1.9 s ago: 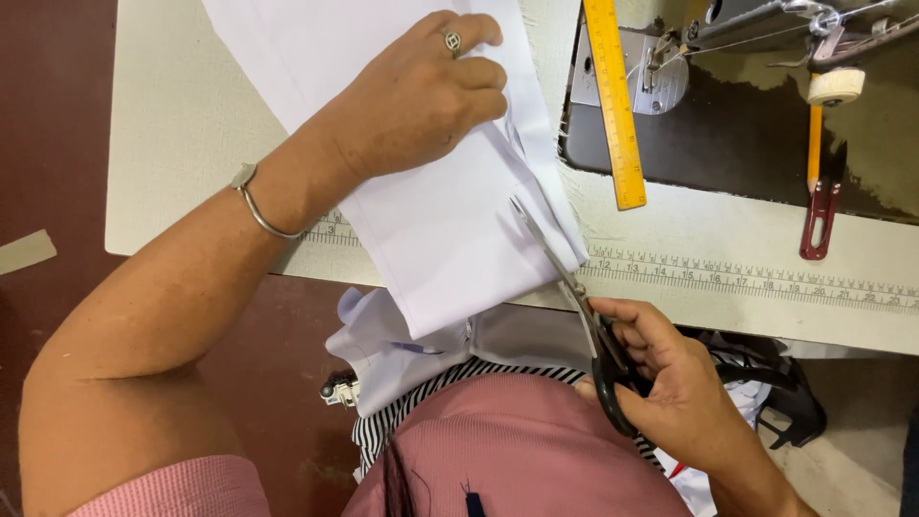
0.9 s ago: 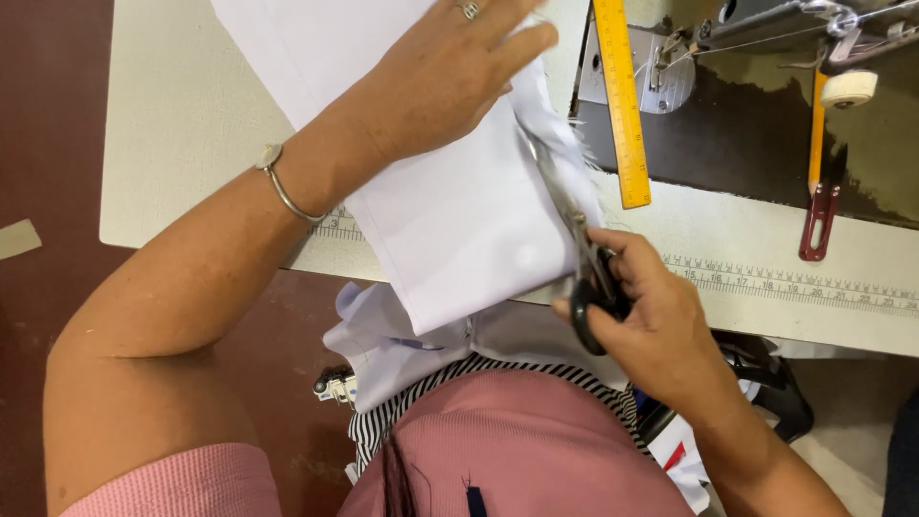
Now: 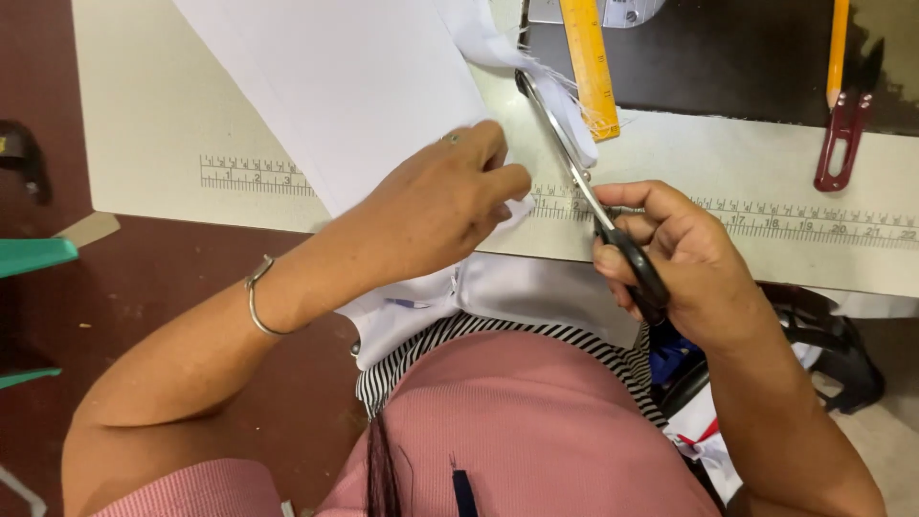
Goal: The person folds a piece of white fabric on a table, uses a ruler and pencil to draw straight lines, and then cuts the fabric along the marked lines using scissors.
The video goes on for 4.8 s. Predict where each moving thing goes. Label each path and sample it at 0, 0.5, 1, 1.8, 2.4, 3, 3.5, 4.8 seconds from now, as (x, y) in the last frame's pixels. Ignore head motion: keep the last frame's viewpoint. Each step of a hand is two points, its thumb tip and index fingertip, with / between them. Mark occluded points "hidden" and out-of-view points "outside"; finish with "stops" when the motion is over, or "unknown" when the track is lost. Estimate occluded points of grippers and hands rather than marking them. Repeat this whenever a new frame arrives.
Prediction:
black-handled scissors: (593, 201) (591, 204) (594, 203) (576, 250) (557, 187) (534, 159) (525, 152) (600, 243)
large folded white fabric: (366, 79) (373, 79) (372, 80) (400, 65) (389, 91) (382, 89) (380, 89) (323, 33)
narrow white fabric strip: (531, 66) (531, 66) (531, 66) (531, 66) hidden hidden hidden (362, 171)
left hand: (496, 196)/(495, 199) (477, 199)/(489, 208) (489, 199)/(499, 201) (447, 73)/outside (455, 141)/(391, 29) (474, 146)/(432, 32) (476, 148)/(436, 33) (399, 53)/outside
right hand: (601, 257)/(592, 201) (598, 261)/(591, 203) (604, 261)/(596, 201) (605, 315)/(580, 245) (564, 231)/(560, 180) (528, 221)/(538, 155) (514, 202)/(527, 142) (631, 317)/(607, 237)

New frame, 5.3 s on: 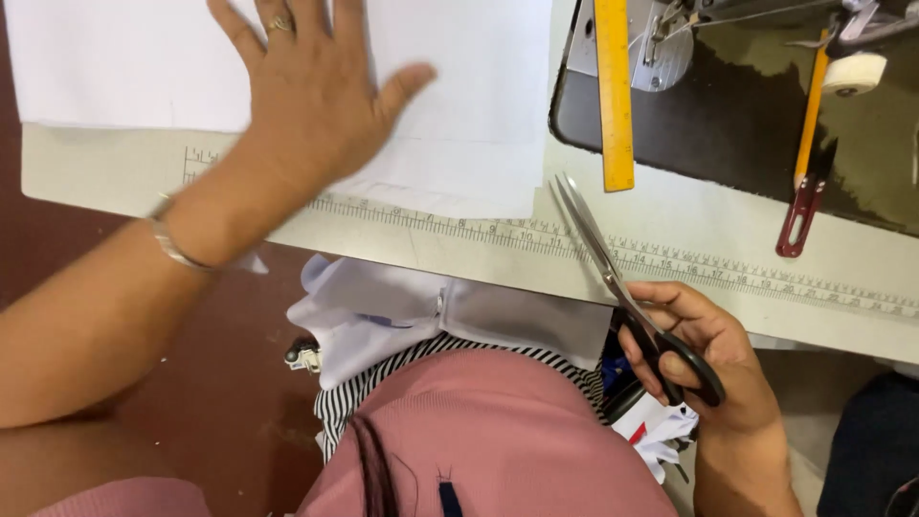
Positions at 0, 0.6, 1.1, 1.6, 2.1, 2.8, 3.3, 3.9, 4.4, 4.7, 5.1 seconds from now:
black-handled scissors: (622, 294) (583, 345) (562, 357) (554, 356) (554, 354) (538, 343) (559, 364) (530, 327) (515, 316) (516, 317) (497, 295)
large folded white fabric: (309, 72) (501, 129) (489, 154) (483, 154) (482, 141) (481, 144) (482, 141) (480, 135) (473, 129) (471, 125) (466, 108)
left hand: (432, 50)/outside (470, 175)/(461, 135) (423, 255)/(423, 240) (442, 287)/(428, 240) (428, 240)/(431, 239) (405, 222)/(425, 220) (403, 216)/(425, 215) (426, 245)/(424, 231) (424, 243)/(425, 229) (423, 240)/(422, 231) (423, 248)/(424, 227)
right hand: (671, 361)/(628, 287) (634, 411)/(584, 335) (614, 417)/(562, 344) (606, 418)/(552, 341) (601, 418)/(552, 340) (575, 411)/(541, 333) (602, 436)/(557, 350) (553, 395)/(533, 316) (533, 386)/(522, 307) (526, 387)/(521, 309) (505, 357)/(498, 284)

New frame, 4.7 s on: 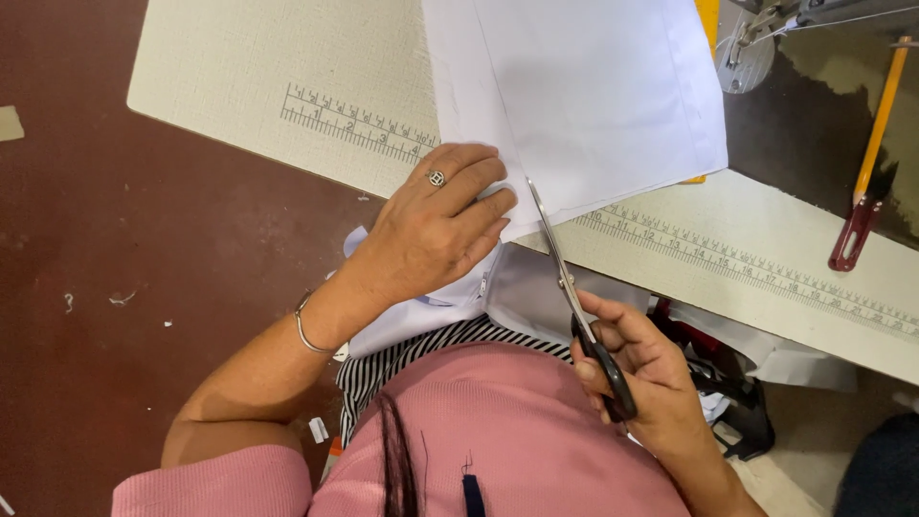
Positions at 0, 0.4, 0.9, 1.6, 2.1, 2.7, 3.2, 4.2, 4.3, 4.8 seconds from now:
black-handled scissors: (573, 299) (563, 272) (559, 268) (550, 240) (542, 210) (534, 183) (534, 170) (519, 117) (518, 119) (514, 97)
large folded white fabric: (574, 98) (574, 79) (576, 76) (575, 59) (580, 43) (572, 38) (575, 24) (570, 11) stops
narrow white fabric strip: hidden hidden hidden (439, 29) (442, 18) (438, 17) (442, 11) outside stops
right hand: (580, 366)/(576, 293) (569, 330)/(560, 264) (556, 331)/(559, 264) (548, 296)/(549, 240) (546, 265)/(545, 221) (542, 234)/(539, 192) (536, 219)/(535, 178) (525, 159)/(526, 128) (520, 170)/(524, 136) (530, 135)/(520, 113)

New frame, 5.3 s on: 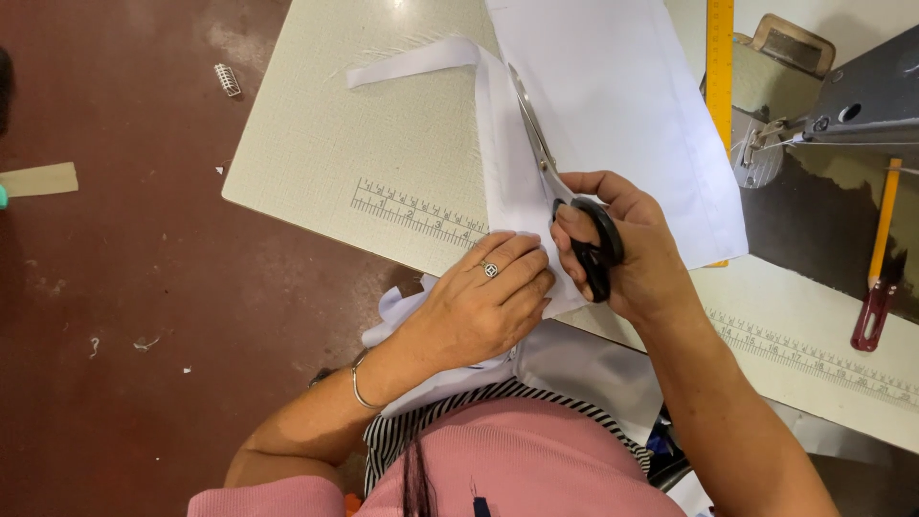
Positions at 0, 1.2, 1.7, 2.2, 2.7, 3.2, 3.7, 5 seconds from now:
black-handled scissors: (554, 180) (560, 175) (649, 418) (619, 409) (608, 393) (594, 358) (591, 347) (579, 293)
large folded white fabric: (610, 132) (622, 153) (622, 153) (611, 210) (614, 204) (616, 192) (618, 186) (623, 161)
narrow white fabric strip: (498, 115) (491, 106) (371, 147) stops
left hand: (554, 292)/(556, 273) (436, 203)/(455, 208) (528, 312)/(528, 293) (553, 309)/(551, 310) (551, 307)/(552, 308) (555, 306)/(553, 310) (550, 309)/(555, 310) (560, 314)/(562, 307)
right hand: (566, 212)/(556, 190) (561, 211)/(563, 179) (672, 485)/(644, 414) (643, 478)/(617, 401) (615, 462)/(606, 388) (604, 423)/(594, 356) (598, 409)/(590, 346) (586, 348)/(579, 300)

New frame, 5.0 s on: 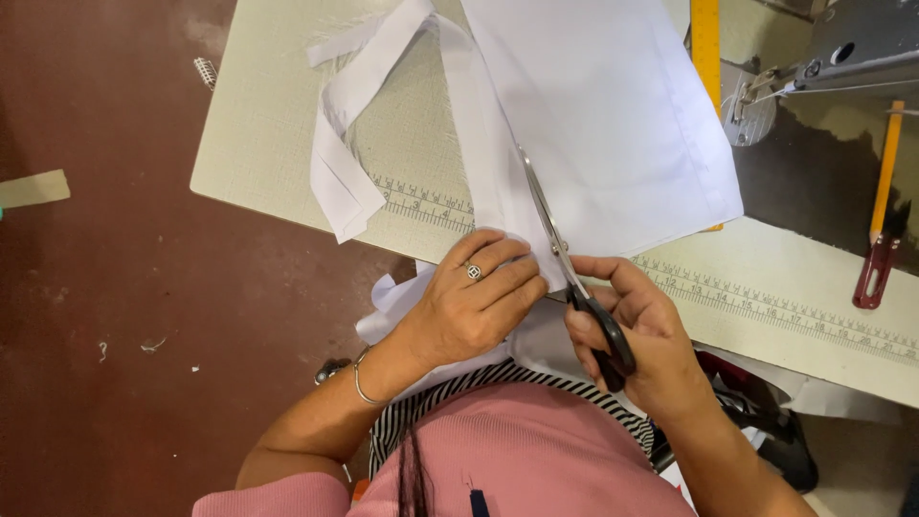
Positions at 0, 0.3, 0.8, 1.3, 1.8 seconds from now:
black-handled scissors: (566, 264) (561, 248) (552, 218) (547, 199) (541, 184)
large folded white fabric: (603, 122) (598, 106) (596, 86) (591, 86) (587, 89)
right hand: (575, 320)/(567, 272) (567, 304)/(562, 256) (561, 263)/(556, 222) (555, 244)/(552, 210) (545, 234)/(546, 195)

